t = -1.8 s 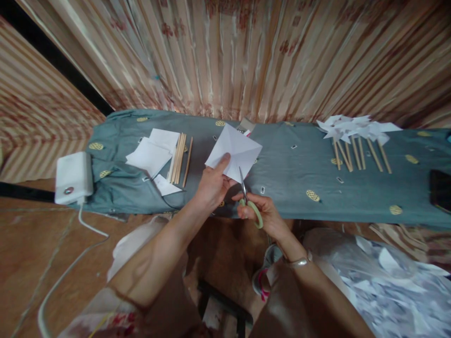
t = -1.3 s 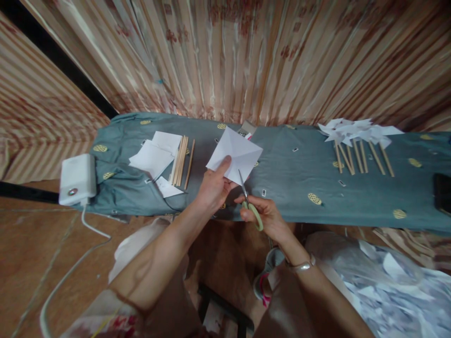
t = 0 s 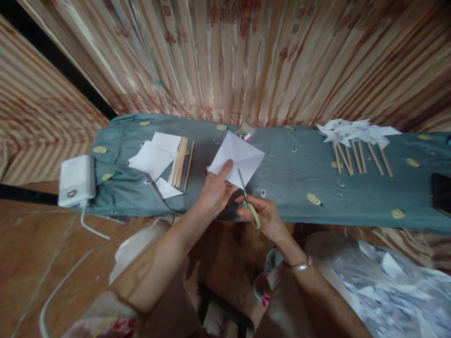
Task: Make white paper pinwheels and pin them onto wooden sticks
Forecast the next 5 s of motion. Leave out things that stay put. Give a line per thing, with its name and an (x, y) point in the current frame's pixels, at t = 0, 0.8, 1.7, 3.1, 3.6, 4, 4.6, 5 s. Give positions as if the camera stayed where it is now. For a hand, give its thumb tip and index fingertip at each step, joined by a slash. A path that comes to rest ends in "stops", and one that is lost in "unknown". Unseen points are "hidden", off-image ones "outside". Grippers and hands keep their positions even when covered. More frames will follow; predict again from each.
white paper square: (236, 161) (238, 161) (238, 161) (269, 192) (260, 183) (248, 164) (254, 167) (255, 167)
green-handled scissors: (247, 199) (248, 199) (247, 198) (301, 190) (290, 188) (264, 209) stops
left hand: (235, 160)/(235, 160) (236, 161)/(236, 160) (237, 161)/(236, 161) (263, 178)/(265, 186) (269, 190)/(261, 184) (256, 174)/(249, 167) (260, 179)/(252, 171) (259, 179)/(252, 171)
right hand: (236, 212)/(237, 205) (238, 212)/(239, 205) (236, 210)/(240, 205) (280, 200)/(284, 192) (271, 193)/(275, 190) (255, 218)/(250, 212) stops

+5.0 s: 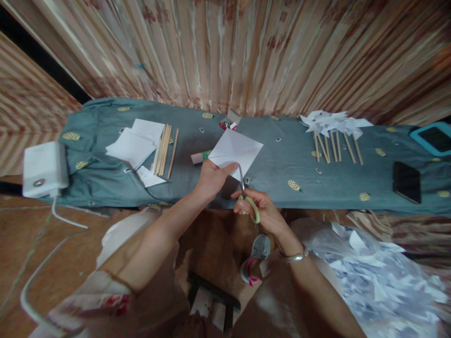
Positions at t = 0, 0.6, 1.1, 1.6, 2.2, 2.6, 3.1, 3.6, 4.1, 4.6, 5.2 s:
white paper square: (236, 154) (237, 153) (235, 153) (235, 153) (237, 153) (238, 155) (237, 155) (238, 155) (237, 155) (226, 148) (245, 185)
green-handled scissors: (245, 193) (245, 192) (244, 193) (245, 192) (245, 191) (245, 190) (245, 190) (245, 189) (245, 190) (239, 193) (272, 169)
left hand: (240, 165)/(234, 158) (238, 167)/(234, 160) (238, 167)/(234, 159) (238, 167)/(233, 160) (238, 169)/(233, 161) (238, 170)/(233, 162) (240, 171)/(234, 164) (240, 170)/(234, 164) (240, 169)/(234, 162) (232, 153)/(226, 147) (244, 188)/(242, 188)
right hand: (235, 202)/(233, 200) (235, 201)/(234, 200) (234, 203)/(234, 200) (233, 203)/(234, 200) (233, 201)/(235, 197) (234, 200)/(236, 198) (233, 201)/(236, 198) (234, 200)/(237, 198) (232, 200)/(237, 198) (229, 208)/(232, 202) (255, 175)/(260, 170)

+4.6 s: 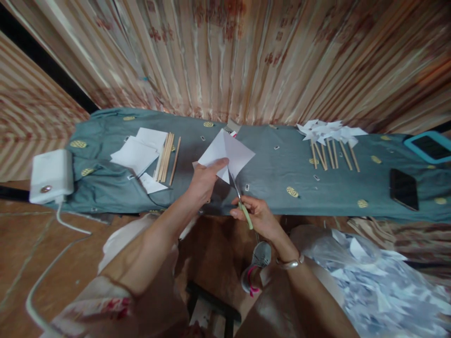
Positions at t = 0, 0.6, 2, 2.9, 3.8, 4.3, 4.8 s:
white paper square: (227, 157) (245, 192) (210, 154) (215, 158) (213, 157) (212, 156) (215, 158)
green-handled scissors: (240, 200) (271, 176) (235, 186) (229, 195) (227, 193) stops
left hand: (233, 161)/(227, 156) (244, 195)/(243, 195) (205, 152)/(213, 153) (208, 156)/(218, 157) (207, 155)/(215, 156) (205, 155)/(213, 155) (206, 159)/(215, 158)
right hand: (230, 214)/(233, 208) (255, 182)/(259, 177) (230, 190)/(225, 190) (224, 202)/(220, 203) (220, 203)/(220, 204) stops

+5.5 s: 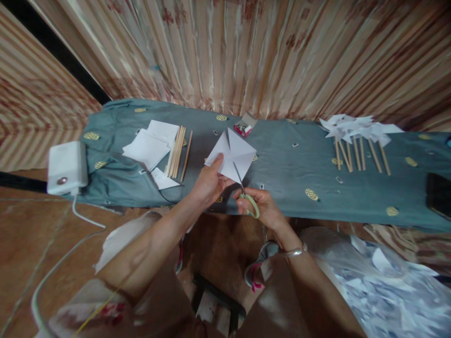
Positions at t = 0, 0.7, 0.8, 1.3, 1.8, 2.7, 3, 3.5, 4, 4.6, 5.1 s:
white paper square: (231, 156) (231, 156) (232, 156) (227, 153) (251, 181) (268, 158) (254, 156) (237, 145) (243, 152) stops
green-handled scissors: (244, 192) (243, 190) (244, 190) (262, 199) (289, 181) (286, 178) (271, 177) (255, 193) stops
left hand: (222, 156)/(231, 155) (224, 154)/(232, 154) (226, 154)/(232, 155) (221, 147)/(226, 146) (252, 172)/(252, 174) (251, 159)/(257, 159) (251, 163)/(251, 162) (235, 152)/(236, 151) (239, 158)/(241, 156) stops
right hand: (235, 202)/(235, 201) (233, 202)/(236, 201) (233, 202)/(237, 202) (256, 208)/(252, 206) (270, 191)/(273, 186) (272, 177)/(278, 186) (260, 175)/(263, 185) (244, 203)/(243, 201) stops

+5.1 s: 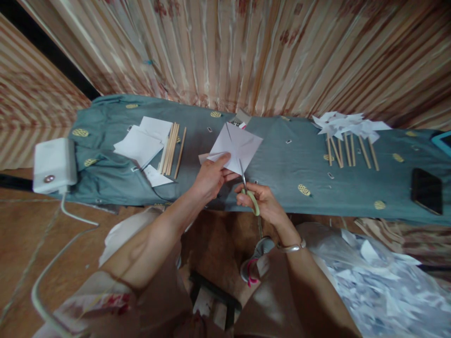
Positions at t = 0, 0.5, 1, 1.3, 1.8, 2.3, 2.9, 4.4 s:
white paper square: (235, 149) (235, 148) (236, 151) (236, 150) (235, 151) (235, 151) (230, 145) (245, 171)
green-handled scissors: (246, 188) (245, 186) (244, 186) (245, 185) (245, 185) (245, 185) (255, 197) (281, 165)
left hand: (233, 155)/(234, 154) (231, 154)/(231, 154) (233, 155)/(232, 154) (231, 156)/(232, 154) (231, 157)/(233, 155) (232, 157)/(233, 153) (227, 152)/(229, 148) (209, 163)/(210, 151)
right hand: (236, 197)/(236, 197) (234, 198)/(236, 196) (234, 198)/(236, 196) (234, 198)/(238, 195) (233, 198)/(238, 195) (234, 197)/(239, 196) (245, 210)/(252, 203) (278, 170)/(285, 172)

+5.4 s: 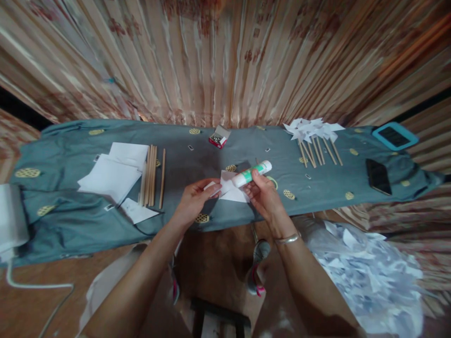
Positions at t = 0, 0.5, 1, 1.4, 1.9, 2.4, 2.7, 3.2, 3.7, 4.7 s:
green and white glue stick: (253, 174) (260, 176) (252, 172) (249, 171) (247, 170) (245, 170) (243, 172) (242, 175) (250, 175) (251, 171)
white glue stick cap: (211, 188) (206, 187) (202, 187) stops
left hand: (221, 185)/(221, 183) (218, 192)/(224, 182) (236, 212)/(239, 197) stops
right hand: (252, 171)/(247, 176) (251, 182)/(253, 174) (241, 178)/(245, 178) (238, 178)/(244, 178) (236, 178)/(244, 177) (233, 180)/(239, 177) (232, 183)/(238, 179) (233, 186)/(239, 181) (239, 185)/(244, 182) (240, 179)/(246, 178)

